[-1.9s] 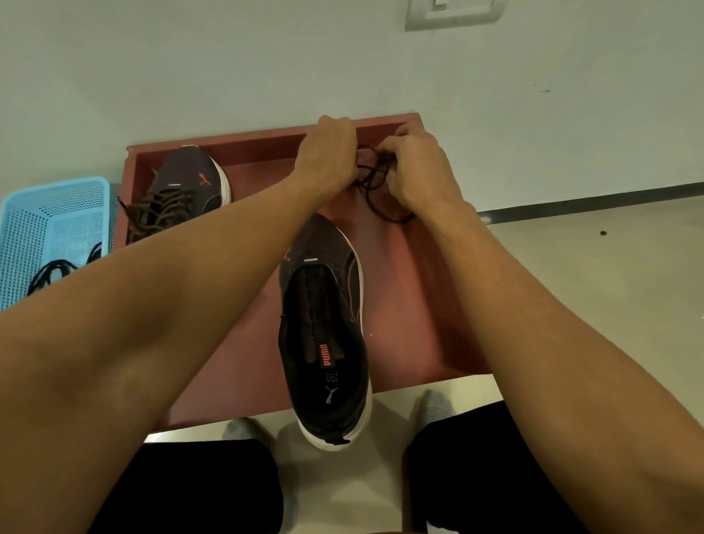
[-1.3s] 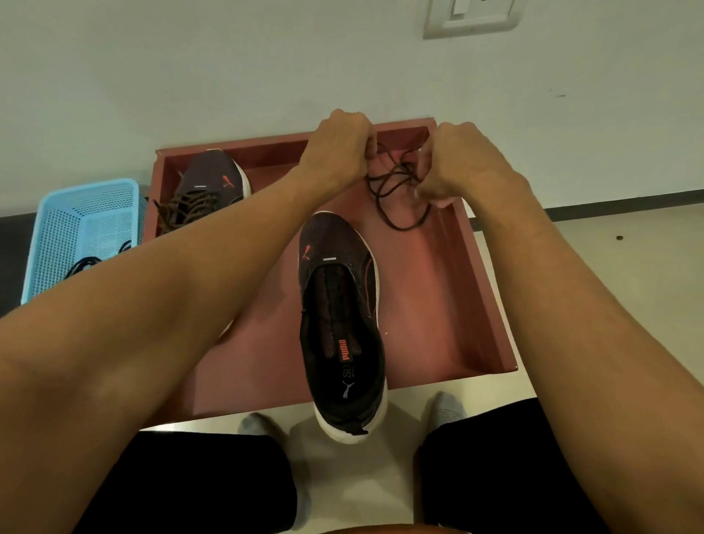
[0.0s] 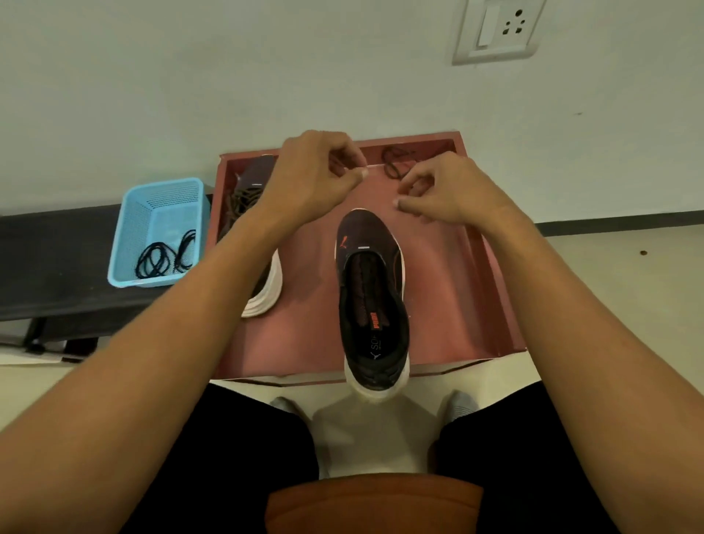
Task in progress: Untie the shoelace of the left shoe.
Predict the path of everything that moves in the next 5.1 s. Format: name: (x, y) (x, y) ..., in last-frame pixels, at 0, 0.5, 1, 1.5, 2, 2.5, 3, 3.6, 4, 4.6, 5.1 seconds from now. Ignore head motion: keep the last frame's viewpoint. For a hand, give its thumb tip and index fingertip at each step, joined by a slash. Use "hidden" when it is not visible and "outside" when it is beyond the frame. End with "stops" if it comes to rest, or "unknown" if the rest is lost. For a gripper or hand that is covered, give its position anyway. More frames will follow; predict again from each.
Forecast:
dark Puma sneaker without laces: (372, 302) (365, 308) (345, 273) (327, 230) (300, 248) stops
dark Puma sneaker with brown laces: (251, 211) (251, 211) (251, 211) (251, 211) (254, 233) (248, 244) (263, 321) (253, 357) (243, 374) stops
threaded brown shoelace: (244, 199) (244, 199) (244, 199) (244, 199) (244, 199) (244, 199) (277, 291) (281, 307) (277, 303) (281, 318) (278, 322)
left hand: (364, 169)/(361, 168) (241, 248)/(240, 250) (225, 253)/(222, 252) (243, 249)/(236, 250) (250, 263)/(241, 255) (264, 284)/(261, 271) (323, 375)/(316, 356) (262, 337)/(256, 335) (292, 341)/(262, 343) (226, 363)/(215, 366) (185, 393)/(173, 389)
right hand: (393, 202)/(400, 193) (355, 352)/(344, 264) (341, 293)/(331, 235) (328, 243)/(328, 199) (264, 212)/(261, 201) (265, 253)/(270, 250) (303, 336)/(306, 323) (287, 330)/(289, 303) (270, 313)/(275, 308) (331, 266)/(336, 267) (371, 238)/(374, 238)

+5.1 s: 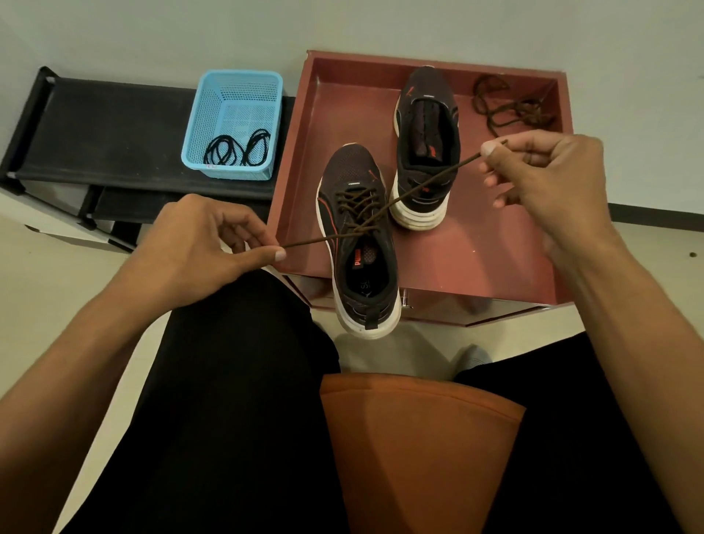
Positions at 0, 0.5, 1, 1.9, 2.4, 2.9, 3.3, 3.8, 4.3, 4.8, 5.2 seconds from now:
threaded brown shoelace: (361, 222) (372, 221) (368, 219) (363, 215) (371, 207) (370, 207) (368, 207) (381, 211) (369, 205) stops
left hand: (288, 256)/(276, 251) (400, 231)/(394, 230) (367, 230)/(365, 215) (280, 179)/(274, 181) (371, 236)/(374, 223) (366, 226)/(364, 223) (346, 219)/(348, 206) (375, 231)/(362, 230) (349, 215)/(350, 183) (359, 198)/(346, 200) (359, 210)/(370, 191)
right hand: (487, 147)/(485, 151) (382, 216)/(372, 210) (372, 233)/(370, 221) (448, 183)/(454, 188) (390, 232)/(404, 233) (383, 230)/(386, 241) (386, 229)/(388, 244) (386, 229)/(394, 250) (389, 227)/(396, 249) stops

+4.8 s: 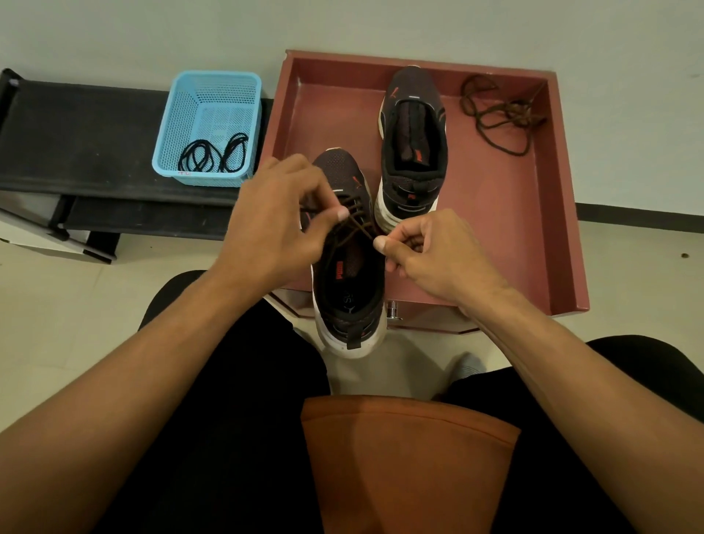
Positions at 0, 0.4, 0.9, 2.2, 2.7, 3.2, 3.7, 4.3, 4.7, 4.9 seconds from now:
threaded brown shoelace: (352, 218) (350, 218) (361, 220) (348, 215) (350, 217) (336, 220) (351, 221) (339, 219) (344, 226) (342, 224)
left hand: (339, 207)/(325, 210) (339, 220)/(351, 199) (357, 230)/(348, 226) (356, 249)/(340, 260) (319, 243)/(321, 261) (319, 244)/(321, 252) (319, 243)/(320, 258) (318, 245)/(319, 257) (332, 254)/(310, 276) (341, 245)/(321, 242)
right hand: (373, 236)/(383, 259) (375, 236)/(382, 256) (373, 235)/(379, 255) (354, 252)/(358, 235) (384, 221)/(392, 223) (330, 241)/(342, 225) (405, 228)/(413, 227) (344, 234)/(355, 235) (397, 219)/(410, 206) (362, 234)/(389, 228)

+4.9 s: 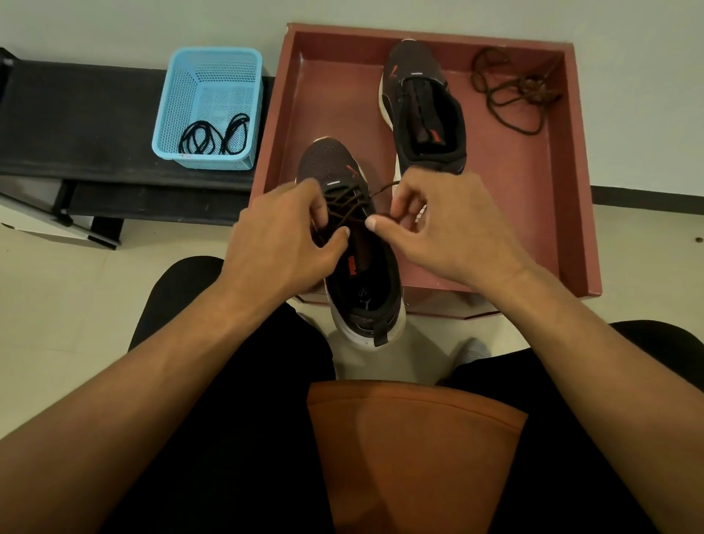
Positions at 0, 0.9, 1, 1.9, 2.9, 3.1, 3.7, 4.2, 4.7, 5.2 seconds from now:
threaded brown shoelace: (348, 207) (355, 204) (363, 209) (351, 201) (367, 213) (370, 212) (342, 206) (356, 203) (341, 204) (351, 205)
left hand: (346, 228)/(326, 225) (343, 208)/(340, 197) (367, 225)/(366, 203) (338, 199)/(338, 191) (372, 222)/(368, 211) (370, 217)/(365, 215) (297, 155)/(276, 141) (356, 224)/(335, 212) (353, 225)/(337, 234) (333, 223)/(327, 224)
right hand: (368, 217)/(396, 211) (375, 215)/(383, 226) (375, 216)/(382, 226) (384, 223)/(387, 225) (385, 220)/(388, 222) (385, 220)/(389, 222) (385, 225)/(390, 229) (375, 228)/(381, 216) (347, 216)/(344, 205) (394, 193)/(393, 191)

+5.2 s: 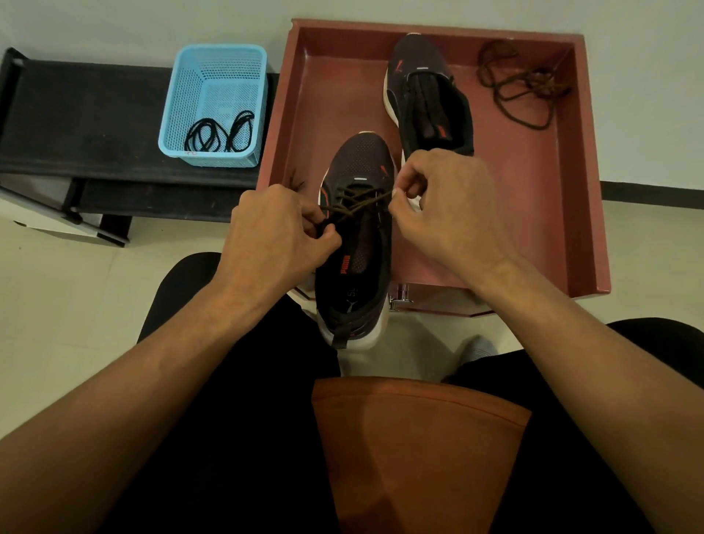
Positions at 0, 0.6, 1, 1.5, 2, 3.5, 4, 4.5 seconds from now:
threaded brown shoelace: (355, 201) (355, 199) (356, 198) (356, 201) (335, 205) (350, 194) (363, 197) (349, 208)
left hand: (337, 220)/(331, 221) (329, 214)/(327, 225) (326, 214)/(324, 221) (326, 216)/(325, 221) (330, 216)/(329, 224) (347, 193)/(331, 225) (328, 207)/(326, 217) (331, 212)/(329, 221)
right hand: (398, 189)/(397, 187) (392, 188)/(401, 191) (385, 193)/(375, 174) (398, 189)/(408, 192) (336, 201)/(334, 194) (349, 202)/(353, 185) (396, 182)/(403, 185) (344, 217)/(351, 199)

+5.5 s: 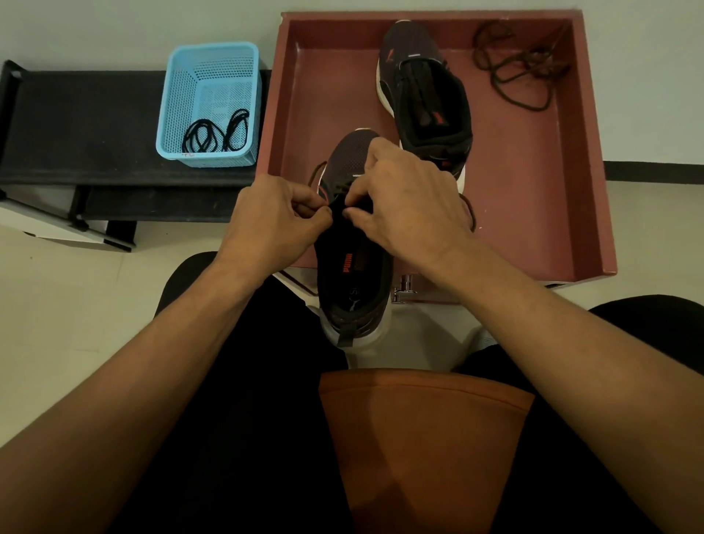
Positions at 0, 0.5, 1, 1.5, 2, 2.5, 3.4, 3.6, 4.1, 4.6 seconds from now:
dark Puma sneaker with brown laces: (352, 237) (353, 237) (350, 238) (354, 237) (356, 238) (361, 235) (359, 237) (360, 237) (365, 238) (367, 240)
threaded brown shoelace: (340, 195) (377, 205) (342, 195) (385, 198) (363, 196) (378, 191) (358, 188) (352, 191) (370, 190) (385, 196)
left hand: (328, 209)/(330, 212) (321, 210)/(326, 216) (326, 211)/(329, 215) (323, 210)/(328, 216) (348, 208)/(353, 192) (361, 198)/(360, 199) (324, 176)/(320, 175) (320, 180)/(319, 177) (361, 198)/(358, 197) (376, 213)/(373, 198)
right hand: (342, 204)/(351, 193) (443, 211)/(445, 211) (337, 204)/(347, 194) (434, 181)/(441, 180) (362, 210)/(387, 220) (391, 207)/(388, 212) (389, 209)/(387, 218) stops

